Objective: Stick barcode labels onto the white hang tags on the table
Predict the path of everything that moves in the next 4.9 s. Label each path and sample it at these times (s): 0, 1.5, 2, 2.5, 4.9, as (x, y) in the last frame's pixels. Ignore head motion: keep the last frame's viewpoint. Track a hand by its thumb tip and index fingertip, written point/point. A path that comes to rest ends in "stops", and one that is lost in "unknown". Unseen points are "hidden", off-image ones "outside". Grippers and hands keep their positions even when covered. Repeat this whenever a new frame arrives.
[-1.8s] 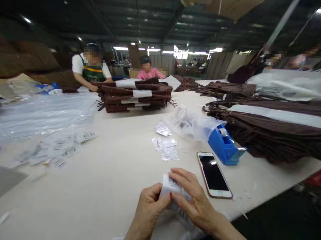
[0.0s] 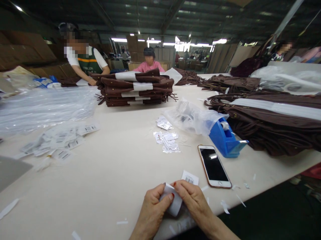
white label backing strip: (172, 199) (143, 231) hidden hidden hidden
small barcode sticker: hidden (181, 204) (172, 214) (180, 239) hidden
left hand: (174, 195)/(174, 200) (140, 239)/(144, 220) unknown
right hand: (175, 187)/(171, 194) (183, 186)/(175, 182) (174, 239)/(170, 193) (194, 223)/(185, 217) unknown

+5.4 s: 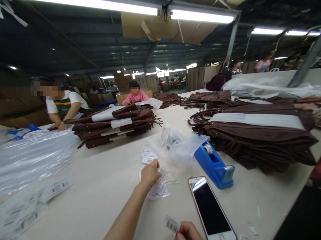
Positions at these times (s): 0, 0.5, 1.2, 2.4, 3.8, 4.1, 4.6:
small barcode sticker: hidden (182, 208) (161, 188) (146, 210) outside outside outside
white hang tag in clear sleeve: (157, 174) (143, 196) (147, 227) outside outside outside outside
left hand: (159, 175)/(160, 169) (140, 197)/(138, 193) outside/(108, 222) outside outside outside outside

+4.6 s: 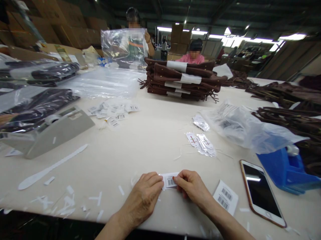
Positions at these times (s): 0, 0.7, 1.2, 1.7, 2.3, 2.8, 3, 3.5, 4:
small barcode sticker: (171, 181) (171, 181) (170, 181) (170, 181) (171, 181) (159, 184) (158, 185) (160, 192) (161, 196)
white hang tag in clear sleeve: (168, 180) (168, 180) (169, 180) (163, 178) (166, 181) (156, 183) (156, 184) (157, 191) (157, 197)
left hand: (159, 189)/(166, 186) (160, 190)/(168, 183) (158, 190)/(168, 184) (159, 191)/(169, 186) (158, 192)/(158, 174) (153, 186)/(153, 176) (148, 185)/(149, 179) (149, 193)/(146, 184) (152, 198)/(150, 190)
right hand: (174, 176)/(178, 186) (175, 177)/(177, 186) (178, 177)/(182, 180) (169, 197)/(167, 179) (179, 190)/(179, 176) (170, 193)/(166, 178) stops

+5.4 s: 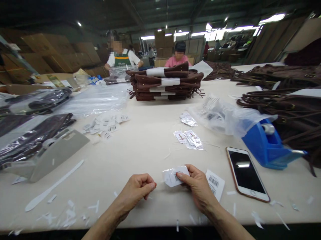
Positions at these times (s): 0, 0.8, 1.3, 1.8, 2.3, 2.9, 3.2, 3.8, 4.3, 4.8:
white hang tag in clear sleeve: (175, 176) (188, 116) (190, 116) hidden hidden hidden hidden hidden hidden hidden
stack of barcode label sheets: (214, 186) (214, 186) (214, 186) (210, 189) (205, 183) (206, 176) (204, 175) (219, 181) (220, 176) (214, 165)
single barcode label sheet: hidden hidden (209, 187) (210, 189) (205, 183) (205, 176) (203, 176) (204, 176) (200, 171) (202, 176)
left hand: (157, 184)/(155, 191) (150, 160)/(147, 155) (154, 158)/(152, 154) (210, 191)/(203, 185) (207, 178)/(199, 178) (209, 169)/(202, 170) (206, 168)/(200, 169) (205, 171)/(204, 173) (197, 163)/(197, 170) (200, 166)/(199, 172)
right hand: (178, 173)/(179, 171) (193, 112)/(194, 114) (195, 140)/(197, 135) (220, 179)/(218, 171) (216, 177)/(213, 168) (236, 189)/(224, 175) unknown

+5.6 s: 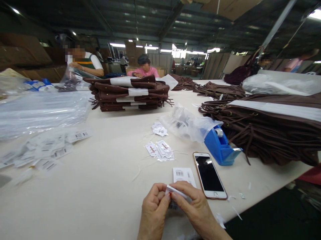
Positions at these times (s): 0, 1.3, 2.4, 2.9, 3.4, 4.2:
small barcode sticker: hidden (179, 211) (179, 181) hidden hidden hidden
white hang tag in clear sleeve: hidden hidden hidden hidden (164, 148) (125, 212)
left hand: (173, 192)/(171, 192) (174, 197)/(170, 209) (157, 159)/(156, 154) (165, 147)/(168, 148) (162, 148)/(166, 145) (117, 220)/(129, 207)
right hand: (174, 195)/(169, 190) (181, 218)/(184, 189) (185, 178)/(184, 185) unknown

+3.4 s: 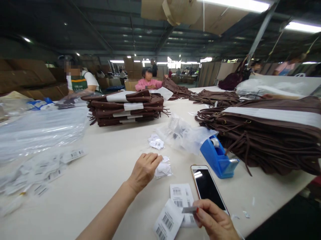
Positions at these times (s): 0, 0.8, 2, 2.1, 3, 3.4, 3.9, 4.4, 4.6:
white hang tag in clear sleeve: (160, 163) outside (134, 230) (140, 227) outside outside outside outside outside
left hand: (156, 164)/(161, 161) outside/(119, 239) (125, 239)/outside (129, 238)/outside (120, 237)/outside outside outside outside outside

